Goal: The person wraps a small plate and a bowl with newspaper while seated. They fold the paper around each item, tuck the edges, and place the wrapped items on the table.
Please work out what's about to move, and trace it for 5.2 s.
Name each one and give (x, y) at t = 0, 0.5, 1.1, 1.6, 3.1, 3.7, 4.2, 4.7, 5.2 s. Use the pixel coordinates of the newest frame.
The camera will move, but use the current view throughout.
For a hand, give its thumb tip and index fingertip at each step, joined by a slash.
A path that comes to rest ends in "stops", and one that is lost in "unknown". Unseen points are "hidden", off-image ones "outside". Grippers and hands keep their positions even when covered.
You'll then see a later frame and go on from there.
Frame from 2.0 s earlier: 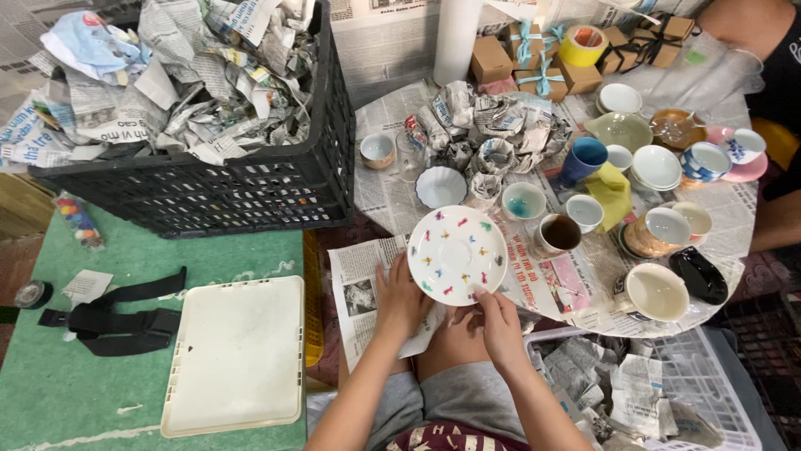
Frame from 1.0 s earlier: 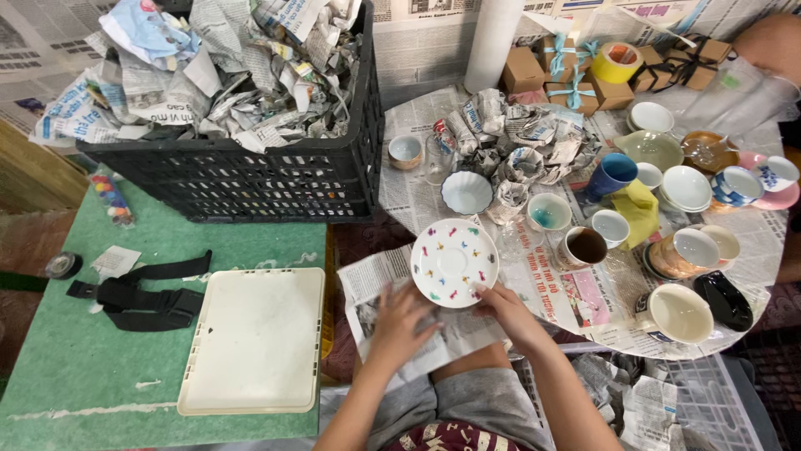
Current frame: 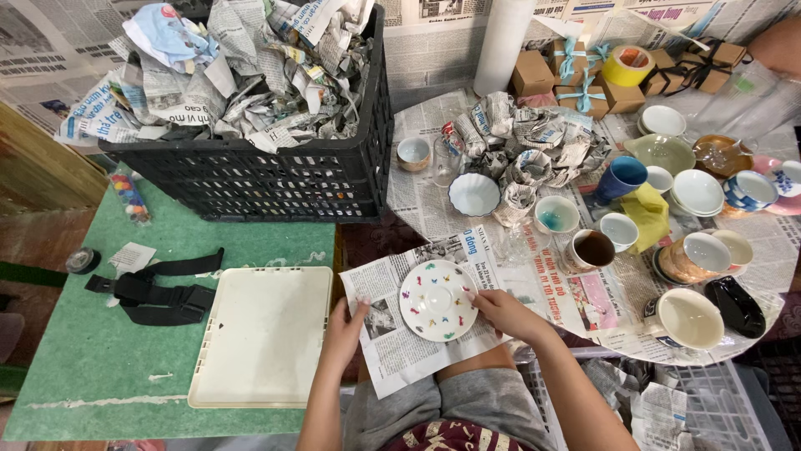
flat newspaper sheet: (407, 328) (417, 339) (451, 339) (462, 328) (360, 299) stops
wrinkled newspaper sheet: (180, 98) (180, 98) (180, 98) (180, 98) (248, 111) (368, 194) (427, 216) (476, 184) (429, 222)
crumpled light blue paper: (169, 36) (169, 36) (169, 36) (169, 36) (183, 86) (317, 196) (344, 223) (128, 39) (236, 74)
left hand: (366, 302)/(363, 301) (367, 305)/(371, 306) (392, 294)/(407, 302) (340, 293)/(345, 287) (236, 147)/(217, 120) (389, 266)/(376, 233) (311, 228)/(309, 218) (133, 80)/(116, 73) (357, 227)/(329, 192)
right hand: (471, 298)/(474, 317) (458, 292)/(466, 307) (495, 291)/(514, 282) (503, 297)/(513, 272) (373, 225)/(368, 210) (396, 220)/(388, 210) (452, 209)/(421, 202) (518, 200)/(504, 191) (491, 226)/(467, 208)

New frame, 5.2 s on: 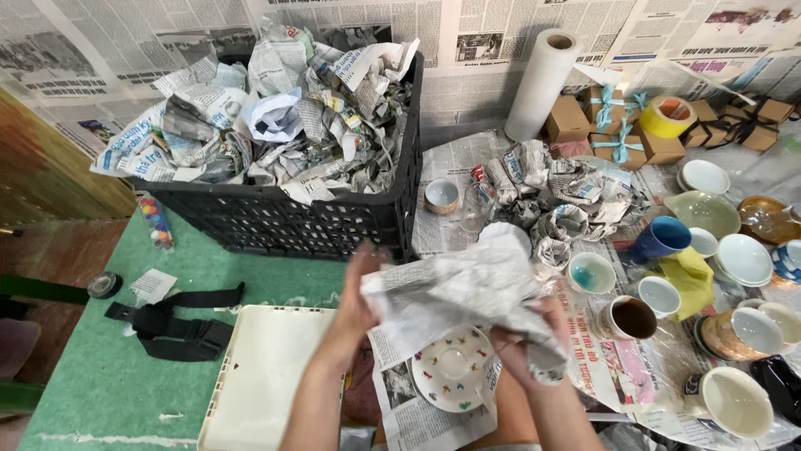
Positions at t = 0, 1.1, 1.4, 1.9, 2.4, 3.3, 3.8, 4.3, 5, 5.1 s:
flat newspaper sheet: (419, 407) (460, 448) (500, 364) (482, 338) (479, 332) outside outside (465, 329) outside outside
wrinkled newspaper sheet: (466, 291) (423, 370) (435, 375) (451, 389) (453, 376) (448, 379) (437, 385) (442, 394) (435, 381) (435, 384)
left hand: (391, 296)/(360, 250) (395, 382)/(383, 361) (414, 384)/(407, 370) (407, 387)/(401, 376) (396, 398)/(366, 367) (376, 363)/(368, 359) (379, 369)/(369, 360) (369, 366)/(358, 351) (370, 365)/(365, 358) (370, 365)/(360, 358)
right hand: (535, 304)/(508, 281) (547, 346)/(509, 390) (506, 383)/(487, 439) (503, 374)/(489, 362) (509, 331)/(500, 319) (504, 343)/(494, 312) (504, 378)/(468, 354) (491, 400)/(487, 380) (452, 393)/(450, 342) (449, 387)/(449, 338)

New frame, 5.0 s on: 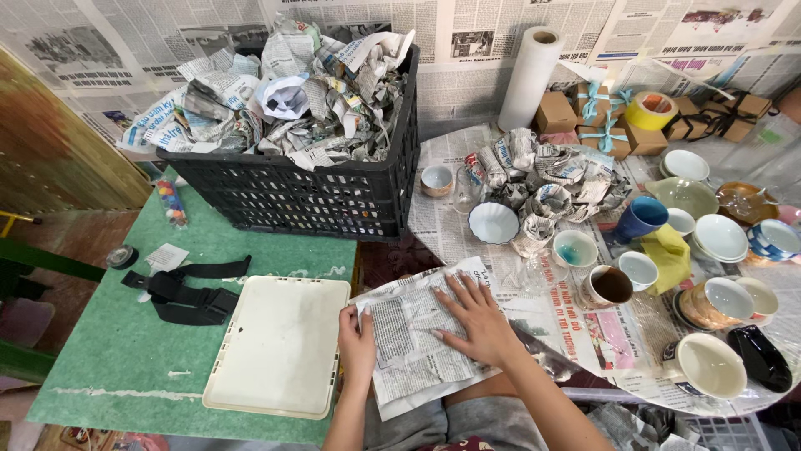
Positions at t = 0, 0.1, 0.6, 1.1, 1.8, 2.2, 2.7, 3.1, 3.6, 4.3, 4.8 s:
flat newspaper sheet: (419, 395) (419, 397) (422, 384) (423, 376) (420, 386) (410, 393) (406, 396) (414, 387) (438, 380) (477, 364) (446, 383)
wrinkled newspaper sheet: (425, 328) (425, 332) (428, 319) (413, 307) (412, 322) (413, 327) (420, 332) (409, 321) (421, 311) (450, 303) (433, 309)
left hand: (366, 311)/(362, 308) (366, 313)/(358, 308) (373, 318)/(376, 318) (378, 305)/(376, 296) (368, 310)/(374, 299) (366, 312)/(334, 301) (413, 318)/(402, 306) (382, 304)/(345, 293) (410, 321)/(409, 305) (443, 339)/(445, 317) (437, 337)/(435, 329)
right hand: (438, 331)/(438, 289) (437, 326)/(438, 286) (431, 333)/(427, 296) (423, 308)/(424, 278) (419, 316)/(431, 291) (439, 318)/(436, 298) (434, 314)/(427, 292) (435, 304)/(432, 286) (434, 304)/(431, 284) (470, 296)/(484, 267) (456, 336)/(453, 321)

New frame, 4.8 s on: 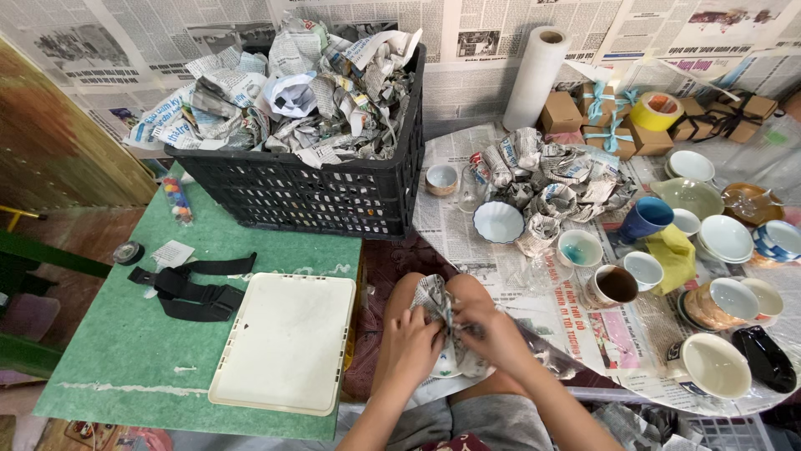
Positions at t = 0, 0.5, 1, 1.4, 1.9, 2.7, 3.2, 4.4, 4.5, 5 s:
flat newspaper sheet: (451, 382) (482, 354) (490, 345) (459, 377) (427, 378) (427, 386) (461, 359) (432, 377) (433, 374) (433, 355)
wrinkled newspaper sheet: (438, 308) (467, 309) (467, 303) (444, 307) (437, 316) (446, 322) (454, 322) hidden hidden hidden
left hand: (442, 336)/(440, 329) (441, 329)/(445, 315) (442, 324)/(444, 312) (441, 332)/(438, 324) (419, 321)/(424, 314) (431, 314)/(445, 290) (433, 328)/(460, 319) (437, 330)/(447, 304) (438, 331)/(448, 305) (438, 324)/(447, 302)
right hand: (461, 335)/(458, 321) (482, 291)/(493, 288) (494, 281)/(503, 281) (457, 316)/(447, 314) (452, 364)/(435, 327) (446, 353)/(436, 337) (508, 346)/(506, 338) (458, 339)/(455, 317) (459, 353)/(454, 327) (455, 384)/(430, 364)

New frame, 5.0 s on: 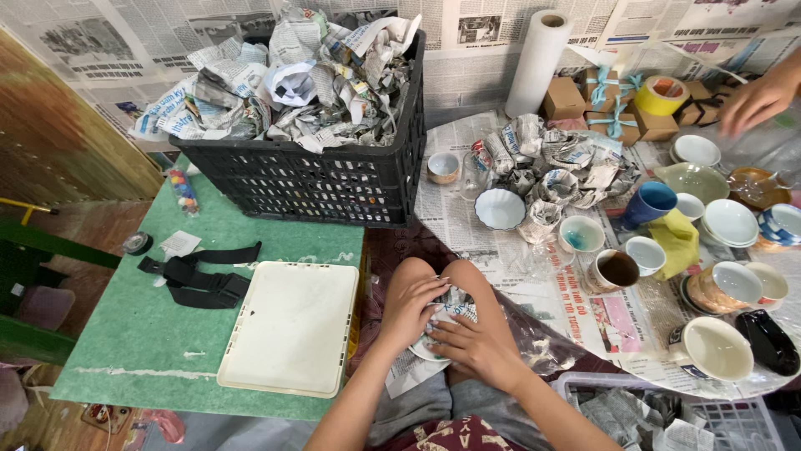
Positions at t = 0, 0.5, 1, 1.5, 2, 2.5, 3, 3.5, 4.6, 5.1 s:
small white plate with colorful pattern: (432, 343) (430, 342) (435, 339) (432, 343) (443, 342) (446, 323) (443, 322) (441, 323) (430, 309) (435, 302)
flat newspaper sheet: (432, 338) (427, 327) (434, 326) (430, 333) (432, 332) (438, 312) (437, 312) (435, 315) (425, 301) (420, 300)
crumpled newspaper with yellow patches: hidden hidden hidden (350, 82) (350, 82) (350, 82) (350, 82) (350, 82) (350, 82) (338, 60)
left hand: (436, 308)/(445, 287) (376, 313)/(385, 296) (428, 287)/(434, 286) (429, 297)/(428, 276) (430, 296)/(425, 281) (425, 278)/(425, 268) (420, 275)/(421, 258) (423, 274)/(423, 259) (320, 137)/(318, 123) (327, 92)/(326, 80)
right hand: (454, 366)/(428, 346) (451, 358)/(429, 343) (456, 361)/(431, 332) (461, 361)/(430, 320) (455, 332)/(431, 310) (469, 311)/(441, 294) (459, 315)/(433, 299) (452, 312)/(436, 299) (454, 304)/(429, 273) (433, 330)/(429, 271)

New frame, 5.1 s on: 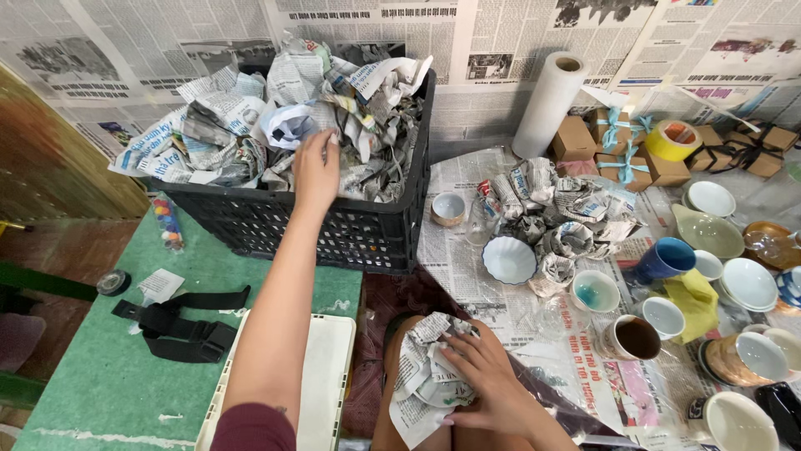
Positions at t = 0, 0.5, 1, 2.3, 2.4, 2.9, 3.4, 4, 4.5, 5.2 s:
crumpled newspaper with yellow patches: (347, 115) (308, 124) (282, 124) (282, 124) (282, 124) (223, 137) (220, 134) (233, 151) (271, 151) (287, 162)
crumpled newspaper with blue lettering: hidden hidden hidden (386, 161) (387, 160) (289, 142) (286, 141) (288, 149) (342, 154) (357, 185)
newspaper piece with red S logo: hidden hidden hidden hidden hidden (333, 176) (361, 180) (364, 128) (437, 172) (455, 277)
left hand: (333, 144)/(331, 130) (326, 181)/(304, 148) (363, 198)/(341, 171) (363, 191)/(356, 174) (353, 183)/(345, 167) (285, 172)/(270, 157) (299, 173)/(277, 173) (312, 169)/(277, 173) (351, 186)/(307, 143) (376, 255)/(401, 233)
right hand: (446, 422)/(442, 349) (452, 370)/(446, 331) (434, 316)/(426, 284) (415, 163)/(411, 158) (416, 164)/(413, 159) (389, 194)/(379, 166) (378, 181)/(376, 175) (387, 145)/(386, 130) (465, 181)/(459, 174) (497, 291)/(483, 275)

